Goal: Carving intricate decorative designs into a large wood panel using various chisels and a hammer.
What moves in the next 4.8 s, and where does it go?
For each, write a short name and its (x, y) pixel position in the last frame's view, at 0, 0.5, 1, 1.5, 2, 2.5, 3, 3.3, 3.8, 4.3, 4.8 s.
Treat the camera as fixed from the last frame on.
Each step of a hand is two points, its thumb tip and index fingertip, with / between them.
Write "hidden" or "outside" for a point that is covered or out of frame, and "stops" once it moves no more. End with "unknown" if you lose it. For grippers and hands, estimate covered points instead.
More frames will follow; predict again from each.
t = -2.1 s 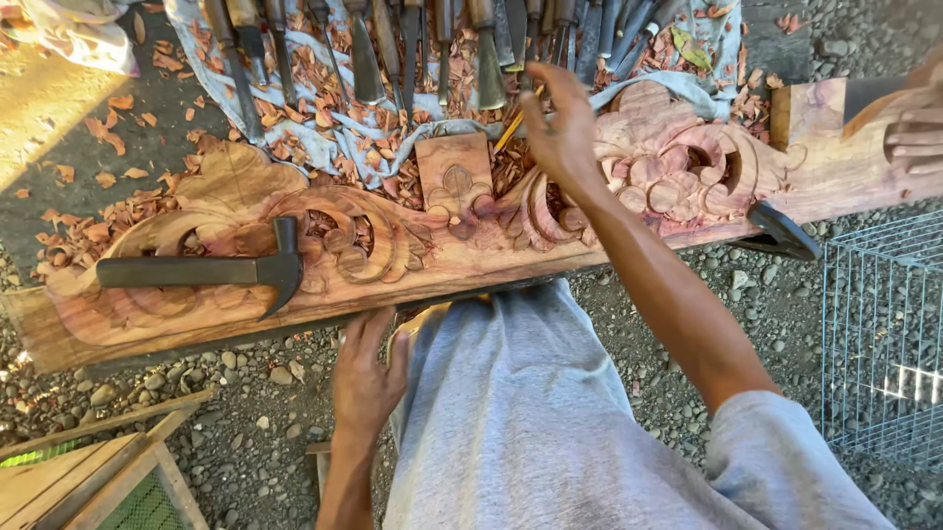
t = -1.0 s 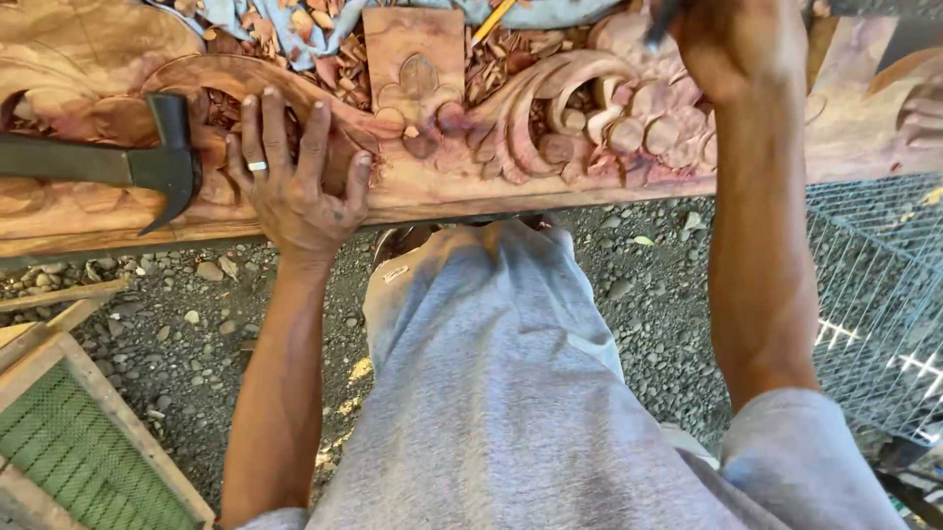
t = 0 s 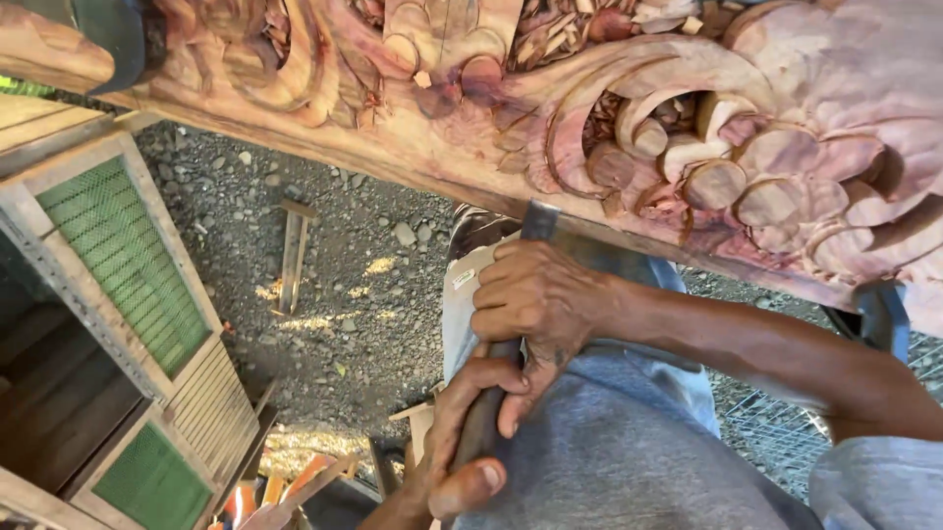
wide flat chisel with long dark wooden handle: (504, 353) (514, 337) (517, 329) (519, 331) (518, 322) (515, 328) (504, 318) (451, 283) (557, 460) (502, 333) (510, 317)
left hand: (494, 477)/(518, 380) (508, 448)/(525, 368) (513, 440)/(534, 359) (514, 426)/(536, 355) (511, 418)/(534, 342) (516, 415)/(533, 352) (496, 390)/(521, 342) (404, 362)/(460, 319) outside/(544, 521) (480, 431)/(520, 358) (494, 400)/(532, 342)
right hand: (519, 432)/(519, 332) (525, 411)/(535, 311) (531, 410)/(536, 306) (531, 410)/(536, 309) (531, 405)/(536, 300) (511, 376)/(527, 299) (504, 374)/(522, 290) (442, 293)/(477, 256) (541, 459)/(552, 426) (489, 357)/(523, 308) (503, 354)/(530, 298)

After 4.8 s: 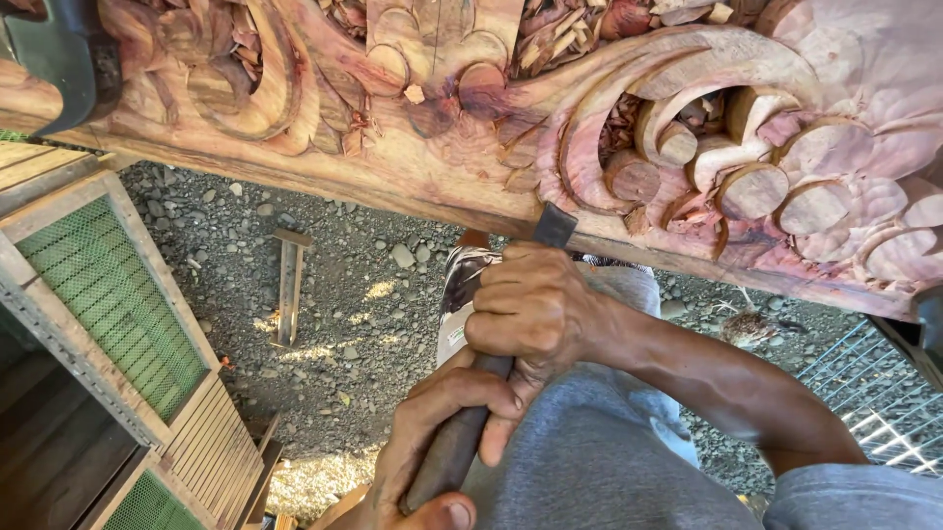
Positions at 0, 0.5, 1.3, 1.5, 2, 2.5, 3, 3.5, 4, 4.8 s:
wide flat chisel with long dark wooden handle: (492, 367) (479, 370) (469, 366) (471, 357) (475, 364) (497, 396) (509, 395) (509, 389) (421, 309) (480, 388)
left hand: (466, 495)/(517, 399) (433, 456)/(490, 375) (416, 492)/(485, 404) (418, 474)/(480, 388) (426, 466)/(491, 387) (500, 490)/(511, 433) (545, 480)/(540, 430) (537, 480)/(539, 426) (351, 428)/(443, 367) (485, 461)/(505, 420)
right hand: (491, 401)/(516, 338) (480, 368)/(495, 322) (448, 406)/(490, 335) (454, 398)/(484, 328) (470, 378)/(489, 318) (501, 421)/(502, 369) (517, 442)/(511, 358) (521, 431)/(512, 348) (433, 334)/(448, 290) (469, 442)/(489, 349)

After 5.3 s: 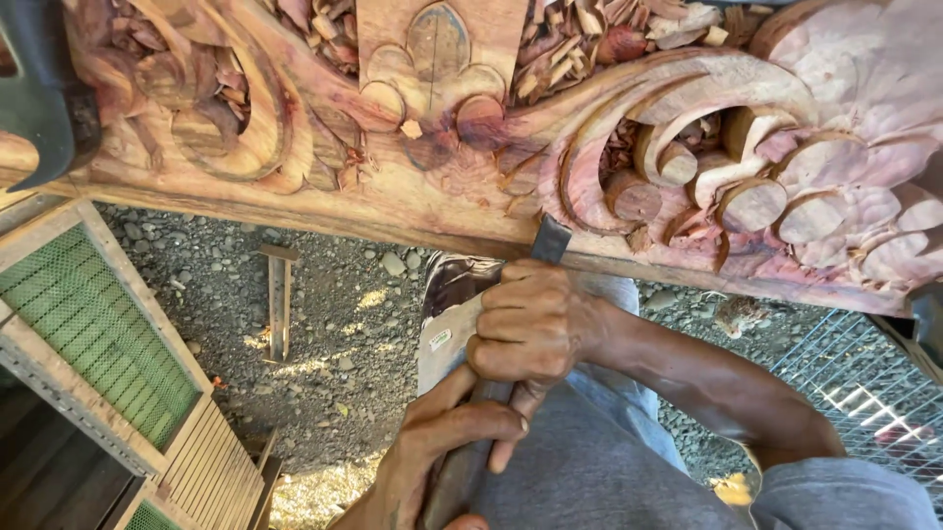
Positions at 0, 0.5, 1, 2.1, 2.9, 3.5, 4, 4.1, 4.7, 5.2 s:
wide flat chisel with long dark wooden handle: (492, 392) (494, 388) (456, 341) hidden hidden hidden hidden hidden hidden hidden
left hand: (486, 513)/(518, 423) (493, 501)/(519, 429) (391, 467)/(464, 387) (594, 345)/(587, 314) (519, 353)/(558, 302) (469, 326)/(473, 304) (314, 261)/(319, 239) (294, 238)/(297, 213) (395, 248)/(392, 163) (388, 247)/(382, 180)
right hand: (481, 443)/(493, 352) (486, 445)/(488, 345) (448, 351)/(461, 303) unknown

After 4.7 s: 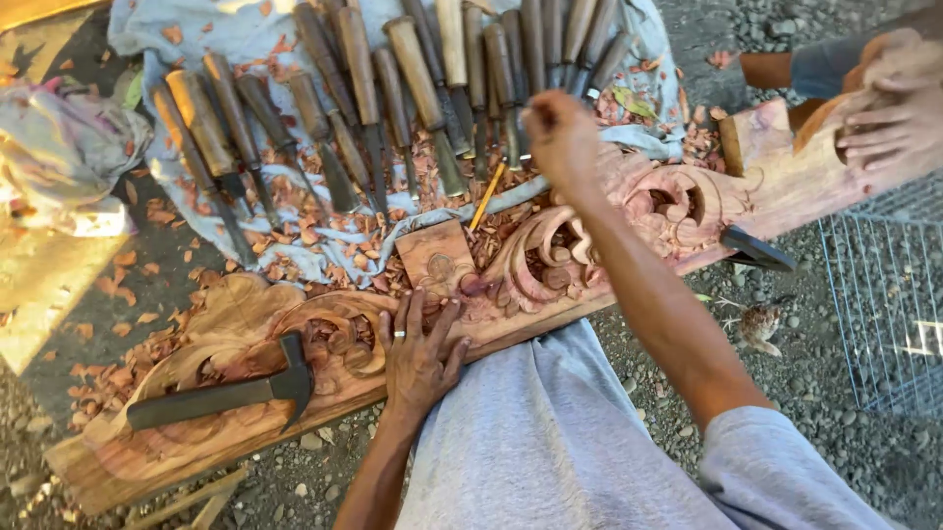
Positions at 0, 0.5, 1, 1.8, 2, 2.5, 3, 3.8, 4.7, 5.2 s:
narrow chisel with brown wooden handle: hidden (531, 91) (548, 187) (580, 365) (576, 356) (577, 351) (565, 340) (568, 350) (545, 341) (571, 365)
left hand: (467, 342)/(455, 302) (464, 341)/(454, 308) (461, 336)/(449, 317) (592, 395)/(581, 389) (596, 378)/(589, 376) (595, 376)/(598, 383) (586, 379)/(584, 382) (594, 392)/(590, 389) (549, 374)/(549, 358) (593, 397)/(593, 398)

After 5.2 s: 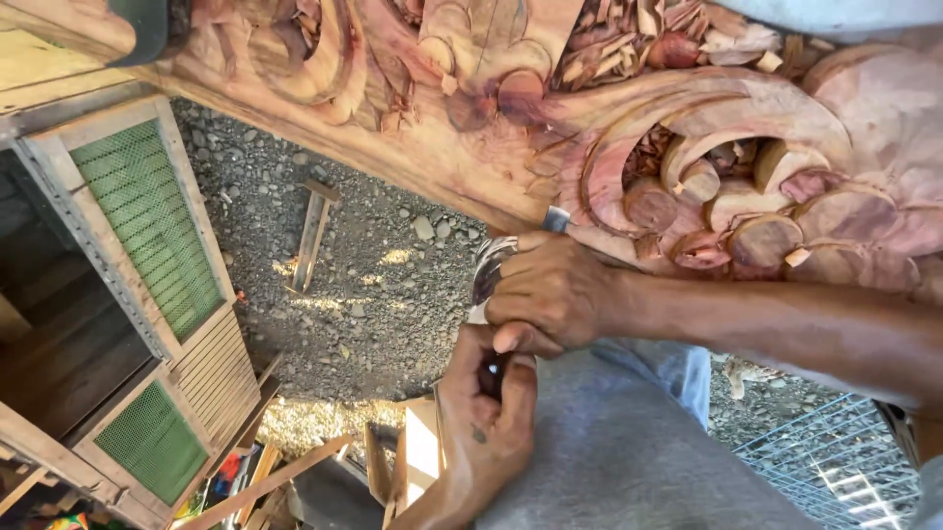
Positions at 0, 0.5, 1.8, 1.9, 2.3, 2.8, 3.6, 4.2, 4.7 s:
narrow chisel with brown wooden handle: (514, 324) (519, 310) (507, 301) (508, 291) (504, 393) (538, 415) (480, 402) (457, 312) (459, 312)
left hand: (517, 355)/(515, 358) (524, 343)/(520, 347) (506, 338)/(502, 337) (499, 329)/(496, 331) (481, 388)/(507, 373) (538, 307)/(548, 266) (418, 492)/(500, 377) (414, 377)/(456, 320) (432, 376)/(465, 324)
right hand: (494, 351)/(524, 318) (501, 343)/(532, 311) (489, 326)/(508, 301) (486, 318)/(505, 294) (503, 395)/(489, 349) (523, 425)/(535, 394) (473, 425)/(477, 335) (434, 305)/(447, 276) (450, 314)/(461, 275)

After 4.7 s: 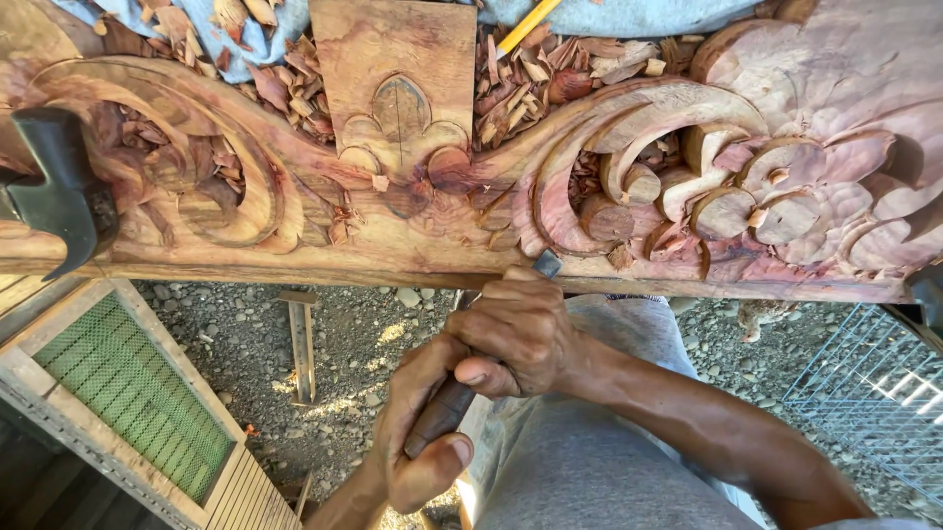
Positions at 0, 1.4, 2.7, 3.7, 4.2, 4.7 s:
narrow chisel with brown wooden handle: (470, 371) (516, 381) (477, 360) (676, 449) (636, 512) (587, 461)
left hand: (464, 449)/(480, 381) (517, 458)/(514, 387) (465, 439)/(482, 379) (583, 307)/(562, 264) (588, 318)/(585, 268) (554, 291)/(555, 217)
right hand: (462, 378)/(460, 331) (500, 400)/(497, 346) (471, 385)/(467, 328) (666, 445)/(664, 405) (645, 485)/(631, 469) (600, 431)/(589, 421)

